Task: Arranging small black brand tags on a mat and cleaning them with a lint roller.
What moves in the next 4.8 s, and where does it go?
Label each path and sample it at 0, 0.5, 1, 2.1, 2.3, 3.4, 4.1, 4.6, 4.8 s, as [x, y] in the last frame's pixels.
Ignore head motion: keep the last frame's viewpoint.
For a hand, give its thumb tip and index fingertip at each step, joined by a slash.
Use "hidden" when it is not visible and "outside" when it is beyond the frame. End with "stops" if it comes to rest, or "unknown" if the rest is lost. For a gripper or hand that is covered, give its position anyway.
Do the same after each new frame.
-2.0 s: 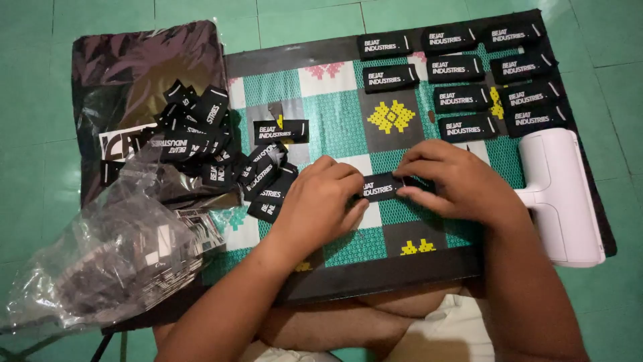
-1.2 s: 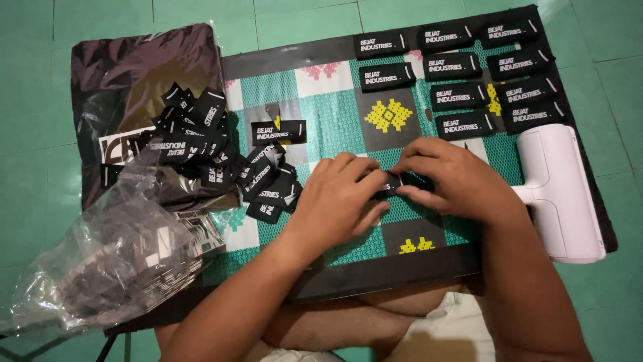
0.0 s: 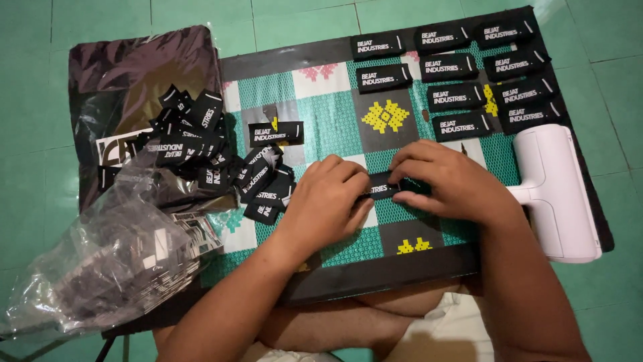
left hand: [368, 198]/[362, 195] [368, 199]/[361, 194] [352, 205]/[345, 191] [363, 199]/[358, 195] [362, 199]/[359, 195] [351, 195]/[351, 195] [374, 251]/[367, 205] [359, 256]/[363, 201] [359, 254]/[365, 199]

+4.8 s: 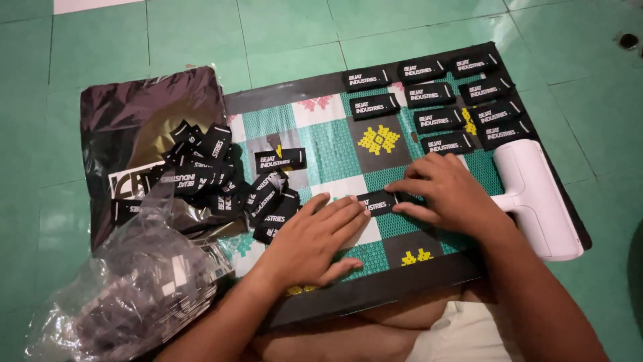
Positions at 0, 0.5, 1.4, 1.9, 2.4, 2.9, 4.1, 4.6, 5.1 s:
white lint roller: [535, 200] [535, 200] [540, 208] [540, 208] [486, 157] [409, 217] [408, 216] [403, 220] [401, 222]
black brand tag: [376, 203] [375, 204] [378, 205] [377, 204] [376, 205] [370, 207] [368, 207] stops
left hand: [366, 267]/[367, 215] [368, 265]/[366, 218] [373, 257]/[365, 222] [367, 255]/[364, 220] [364, 254]/[362, 220] [361, 250]/[362, 221] stops
right hand: [392, 208]/[391, 190] [392, 209]/[390, 189] [452, 211]/[474, 190] [473, 222]/[488, 216] [501, 250]/[491, 223] [486, 257]/[469, 253] [441, 226]/[420, 183] [406, 228]/[398, 175] [384, 231]/[379, 175]

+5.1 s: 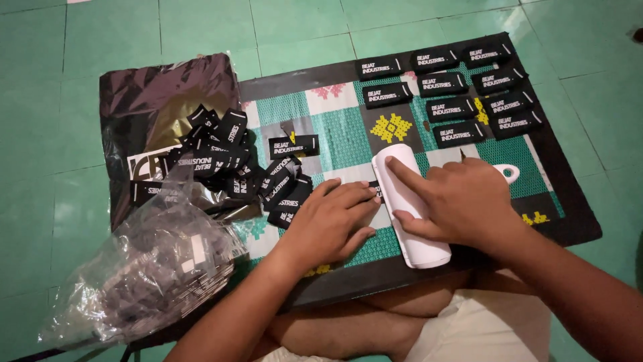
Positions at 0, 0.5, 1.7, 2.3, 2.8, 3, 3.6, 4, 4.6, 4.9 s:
white lint roller: [414, 205] [414, 205] [444, 200] [420, 199] [411, 202] [412, 202] [417, 203] [424, 202] [431, 202] [434, 201]
black brand tag: [376, 191] [376, 192] [390, 190] [380, 191] [374, 190] [374, 192] [378, 192] [380, 192] stops
right hand: [396, 215]/[393, 160] [398, 218]/[389, 163] [433, 208]/[424, 157] [415, 207]/[403, 151] [399, 209]/[385, 160] [397, 212]/[385, 165] [401, 216]/[391, 159] [410, 215]/[399, 160] [416, 216]/[407, 158] [420, 216]/[410, 157]

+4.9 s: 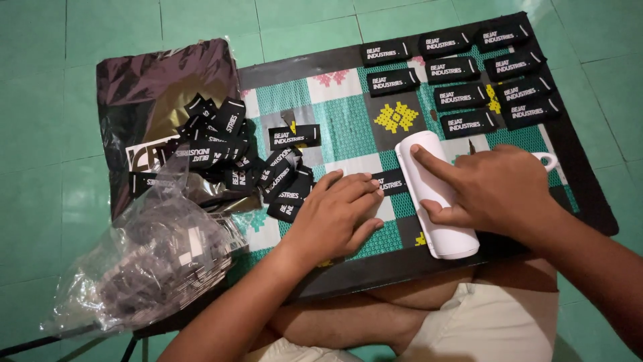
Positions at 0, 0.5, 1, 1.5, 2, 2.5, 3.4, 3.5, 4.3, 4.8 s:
white lint roller: [440, 194] [464, 186] [419, 195] [415, 196] [417, 196] [423, 194] [448, 190] [451, 189] [418, 193] [417, 193]
right hand: [425, 210]/[417, 147] [454, 193]/[455, 135] [403, 205]/[398, 143] [392, 210]/[385, 149] [393, 209]/[385, 150] [402, 210]/[393, 148] [433, 202]/[420, 142] [437, 202]/[425, 142] [402, 201]/[392, 144] [397, 205]/[388, 151]

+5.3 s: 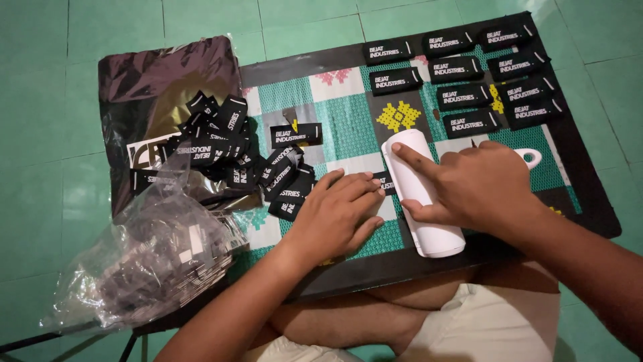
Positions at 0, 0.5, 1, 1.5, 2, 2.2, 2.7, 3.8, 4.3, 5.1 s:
white lint roller: [426, 192] [434, 191] [439, 190] [449, 187] [452, 183] [420, 191] [416, 192] [433, 191] [451, 188] [418, 191]
right hand: [407, 205]/[395, 144] [417, 204]/[405, 142] [422, 202]/[408, 141] [434, 199]/[421, 140] [445, 192]/[440, 128] [409, 200]/[398, 141] [398, 204]/[386, 146] [416, 202]/[403, 144] [435, 200]/[422, 140] [403, 200]/[393, 142]

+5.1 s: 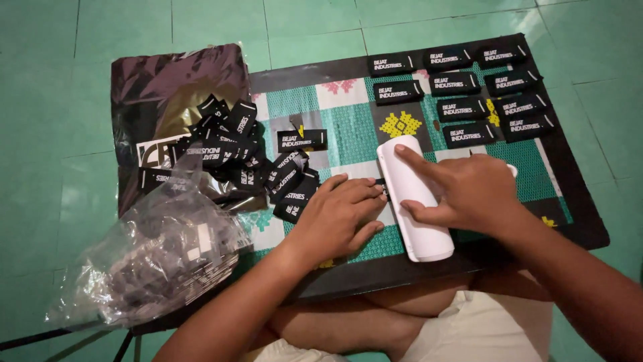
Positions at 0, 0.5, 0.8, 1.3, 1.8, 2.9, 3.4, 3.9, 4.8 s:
white lint roller: [418, 197] [417, 199] [419, 199] [428, 199] [440, 198] [417, 201] [421, 200] [431, 200] [458, 194]
black brand tag: [382, 187] [379, 185] [381, 187] [387, 190] [393, 188] [380, 187] [382, 189] [388, 190] [397, 188]
right hand: [404, 206]/[395, 150] [397, 209]/[386, 158] [398, 207]/[390, 156] [411, 209]/[402, 153] [425, 208]/[416, 151] [403, 209]/[392, 157] [403, 208]/[393, 159] [412, 210]/[401, 157] [448, 202]/[441, 145]

